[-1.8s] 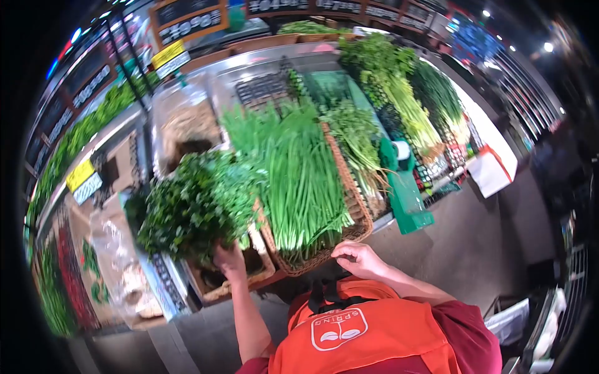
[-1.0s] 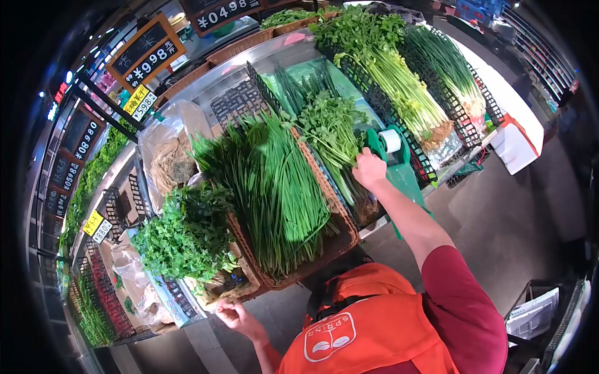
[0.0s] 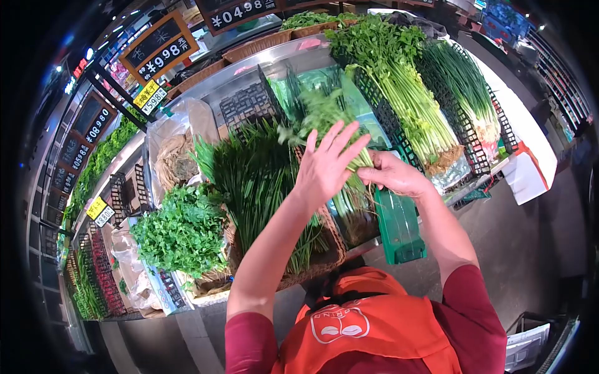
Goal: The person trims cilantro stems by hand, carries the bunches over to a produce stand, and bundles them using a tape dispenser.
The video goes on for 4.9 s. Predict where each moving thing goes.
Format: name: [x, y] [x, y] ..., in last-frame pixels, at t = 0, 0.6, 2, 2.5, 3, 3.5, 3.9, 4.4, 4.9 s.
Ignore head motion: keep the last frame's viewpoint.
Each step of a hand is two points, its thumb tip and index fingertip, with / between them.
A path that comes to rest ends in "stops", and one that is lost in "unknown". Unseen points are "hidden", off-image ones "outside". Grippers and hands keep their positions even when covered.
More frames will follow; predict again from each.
small cilantro bunch with long roots: [342, 140] [311, 137] [306, 153] [206, 125] [276, 197] [303, 278] [319, 307] [412, 319] [441, 320]
loose handful of cilantro: [335, 131] [340, 154] [338, 151] [336, 157] stops
left hand: [350, 167]/[364, 137] [314, 136]/[310, 128] [300, 139]/[300, 131] [162, 122]/[174, 110] [269, 175]/[269, 172] [316, 254]/[330, 240] [333, 276]/[348, 273] [410, 290]/[419, 272] [437, 294]/[438, 282]
right hand: [361, 166]/[357, 168] [349, 189]/[356, 183] [330, 168]/[329, 160] [346, 168]/[348, 156] [347, 172]/[345, 162] [318, 237]/[316, 232] [339, 261]/[341, 265] [419, 279]/[417, 270] [442, 277]/[435, 274]

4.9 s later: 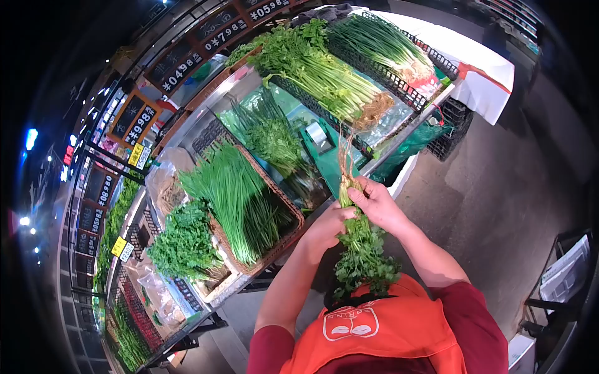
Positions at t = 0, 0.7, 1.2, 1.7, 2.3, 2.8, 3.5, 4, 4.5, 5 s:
small cilantro bunch with long roots: [357, 227] [309, 232] [244, 235] [262, 219] [241, 231] [230, 222] [227, 222] [254, 227] [266, 224] [274, 220]
loose handful of cilantro: [281, 151] [281, 151] [281, 151] [281, 151] [276, 132] [262, 130] [274, 150] stops
left hand: [358, 210]/[362, 202] [313, 230]/[318, 216] [242, 231]/[246, 227] [265, 222]/[264, 207] [247, 231]/[246, 225] [233, 218]/[236, 216] [224, 213]/[229, 211] [248, 213]/[253, 206] [260, 211]/[266, 201] [265, 203]/[273, 193]
right hand: [350, 190]/[348, 193] [295, 216]/[296, 213] [304, 171]/[309, 169] [262, 214]/[264, 213] [281, 152]/[285, 146] [272, 145]/[275, 143] [289, 174]/[295, 155] [271, 181]/[268, 180] [256, 194]/[254, 199] [264, 200]/[259, 197]

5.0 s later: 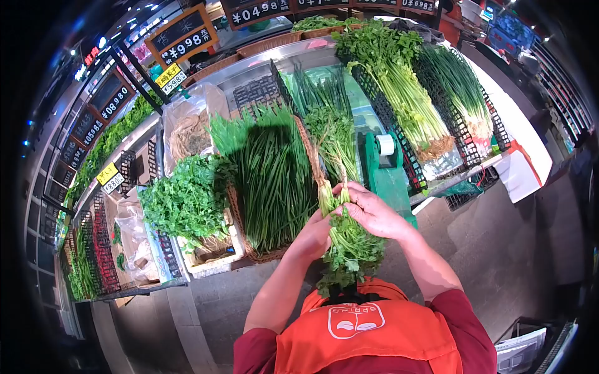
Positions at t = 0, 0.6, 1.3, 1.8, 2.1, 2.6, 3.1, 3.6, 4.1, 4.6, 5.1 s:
small cilantro bunch with long roots: [342, 229] [344, 231] [349, 238] [353, 237] [355, 234] [351, 234] [357, 224] [349, 245] [336, 237] [316, 222] [317, 217]
left hand: [338, 206]/[345, 196] [340, 212]/[345, 205] [353, 222]/[364, 220] [362, 232]/[368, 229] [369, 231]/[371, 221] [363, 237]/[349, 213] [346, 252]/[329, 199] [357, 262]/[353, 262] [326, 247]/[339, 253] [314, 226]/[321, 235] [319, 219]/[330, 220]
right hand: [345, 205]/[335, 197] [352, 210]/[343, 193] [361, 208]/[355, 207] [360, 211]/[353, 198] [359, 213]/[354, 206] [356, 220]/[356, 216] [370, 212]/[372, 206] [357, 238]/[356, 231] [343, 230]/[342, 224] [321, 209]/[318, 201] [320, 206]/[319, 199]

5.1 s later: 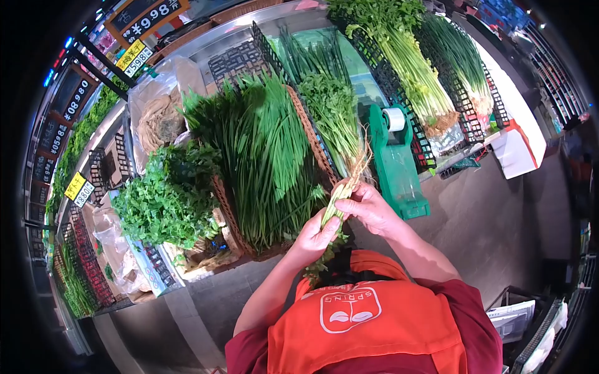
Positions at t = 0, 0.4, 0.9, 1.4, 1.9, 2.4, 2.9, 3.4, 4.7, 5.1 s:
small cilantro bunch with long roots: [332, 215] [350, 219] [371, 224] [399, 221] [423, 219] [424, 236] [416, 232] [417, 231] [326, 242] [291, 241]
left hand: [336, 218]/[346, 215] [345, 220]/[358, 223] [367, 222]/[371, 227] [404, 217]/[396, 222] [432, 218]/[419, 218] [433, 240]/[423, 236] [419, 230]/[416, 222] [420, 233]/[416, 225] [303, 221]/[320, 217] [280, 234]/[294, 232]
right hand: [338, 203]/[334, 194] [355, 215]/[350, 204] [414, 193]/[407, 183] [428, 217]/[427, 210] [446, 244]/[445, 238] [443, 245]/[444, 242] [421, 258]/[415, 250] [428, 258]/[423, 250] [413, 223]/[411, 210] [383, 104]/[379, 97]

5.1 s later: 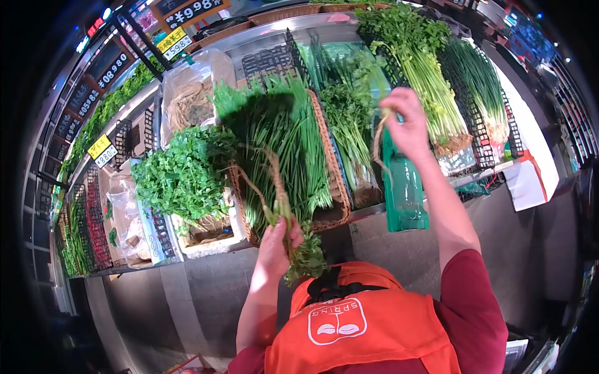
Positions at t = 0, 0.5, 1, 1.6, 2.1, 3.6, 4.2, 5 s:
small cilantro bunch with long roots: [288, 224] [330, 207] [391, 236] [398, 244] [402, 253] [392, 221] [415, 226] [421, 231]
left hand: [280, 216]/[293, 217] [337, 208]/[341, 210] [400, 231]/[400, 235] [405, 253]/[397, 235] [409, 263]/[404, 255] [390, 222]/[391, 231] [418, 225]/[415, 232] [423, 232]/[420, 239]
right hand: [389, 112]/[384, 105] [350, 195]/[343, 185] [403, 228]/[397, 223] [407, 242]/[410, 232] [415, 240]/[413, 235] [423, 223]/[421, 212] [430, 241]/[434, 234] [437, 274]/[444, 263]

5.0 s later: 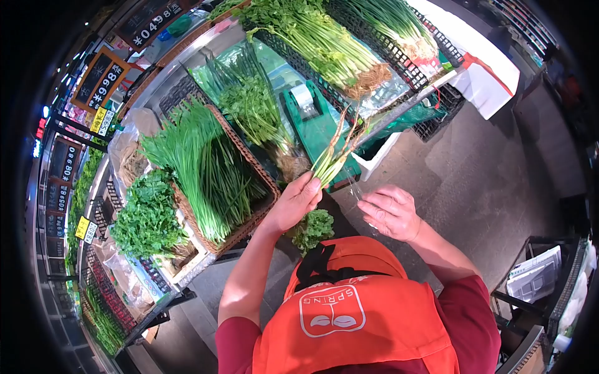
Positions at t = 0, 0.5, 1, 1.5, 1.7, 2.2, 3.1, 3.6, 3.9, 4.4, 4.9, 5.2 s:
small cilantro bunch with long roots: [320, 180] [333, 184] [349, 206] [350, 225] [352, 227] [355, 241] [343, 212] [347, 217] [345, 234] [345, 241] [288, 227] [257, 233]
strip of clear tape: [356, 190] [365, 199] [357, 192] [350, 200] [350, 203] [355, 212] [353, 220] [354, 216] [350, 229] [350, 219] [291, 225] [259, 226]
left hand: [319, 180]/[327, 188] [338, 185]/[333, 193] [362, 219]/[350, 211] [356, 234]/[355, 219] [356, 239]/[356, 226] [362, 243]/[359, 239] [343, 210]/[344, 215] [345, 214]/[346, 219] [341, 231]/[349, 234] [350, 241]/[351, 238] [290, 226]/[294, 226] [254, 227]/[261, 225]
right hand: [366, 218]/[361, 203] [387, 229]/[373, 214] [375, 217]/[374, 207] [361, 219]/[363, 218] [358, 217]/[363, 214] [345, 185]/[343, 190] [363, 239]/[362, 237] [361, 225]/[349, 215] [364, 228]/[346, 222] [360, 217]/[351, 212] [308, 241]/[302, 240] [279, 239]/[267, 234]

